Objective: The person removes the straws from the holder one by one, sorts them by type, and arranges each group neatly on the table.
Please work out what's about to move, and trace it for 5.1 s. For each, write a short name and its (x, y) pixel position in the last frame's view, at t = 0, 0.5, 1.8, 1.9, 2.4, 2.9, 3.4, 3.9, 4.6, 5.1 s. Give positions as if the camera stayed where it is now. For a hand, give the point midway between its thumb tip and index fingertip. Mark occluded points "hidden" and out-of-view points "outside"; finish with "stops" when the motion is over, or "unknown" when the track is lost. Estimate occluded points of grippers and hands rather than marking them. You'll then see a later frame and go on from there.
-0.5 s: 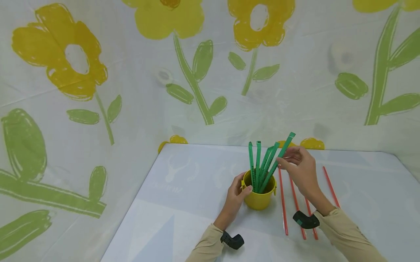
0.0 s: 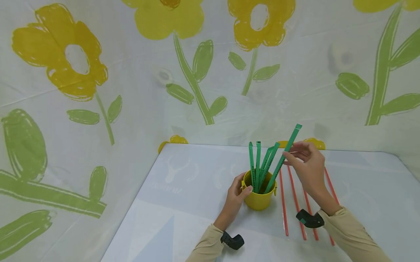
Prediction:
green wrapped straw: (283, 159) (293, 151) (331, 148) (333, 149) (343, 155) (349, 163) (355, 172) (357, 181) (354, 191) (353, 197)
right hand: (288, 149) (301, 141) (339, 136) (341, 137) (348, 141) (354, 145) (356, 153) (354, 161) (349, 172) (347, 178)

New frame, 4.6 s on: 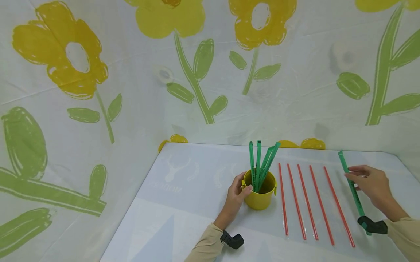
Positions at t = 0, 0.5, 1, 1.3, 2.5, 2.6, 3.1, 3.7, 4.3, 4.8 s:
green wrapped straw: (354, 191) (353, 197) (350, 202) stops
right hand: (349, 172) (348, 178) (346, 185) (347, 186) (333, 170) (331, 169) (315, 164) (300, 161) (287, 159) (276, 157)

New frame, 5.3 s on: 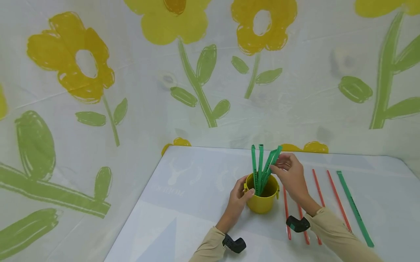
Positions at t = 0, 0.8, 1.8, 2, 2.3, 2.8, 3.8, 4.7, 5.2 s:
green wrapped straw: (270, 170) (276, 165) (300, 151) (305, 150) (314, 153) (330, 161) (353, 175) (364, 192) (367, 198)
right hand: (273, 161) (283, 151) (312, 135) (318, 134) (327, 135) (342, 141) (364, 151) (362, 163) (361, 173)

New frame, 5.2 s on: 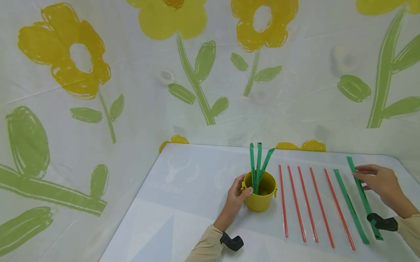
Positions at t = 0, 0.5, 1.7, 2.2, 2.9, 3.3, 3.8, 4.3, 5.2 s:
right hand: (358, 172) (358, 177) (359, 182) (352, 174) (333, 164) (321, 162) (309, 161) (296, 159) (272, 158)

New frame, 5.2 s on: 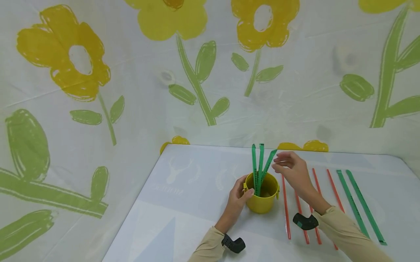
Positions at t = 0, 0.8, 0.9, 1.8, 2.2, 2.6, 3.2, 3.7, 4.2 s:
green wrapped straw: (264, 172) (264, 172) (264, 172) (274, 166) (281, 163) (287, 160) (295, 155) (308, 151) (323, 150)
right hand: (274, 159) (269, 161) (269, 161) (282, 153) (292, 147) (298, 145) (309, 140) (324, 136) (338, 134)

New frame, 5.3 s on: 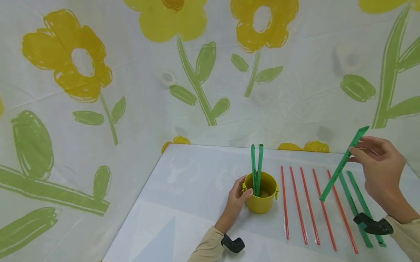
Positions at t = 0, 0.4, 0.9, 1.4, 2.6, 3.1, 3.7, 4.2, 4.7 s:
green wrapped straw: (343, 164) (349, 166) (360, 171) (369, 174) (387, 190) (389, 198) (386, 202) (381, 206) (376, 207)
right hand: (355, 143) (362, 145) (374, 147) (380, 148) (384, 159) (390, 171) (384, 177) (377, 182) (373, 186)

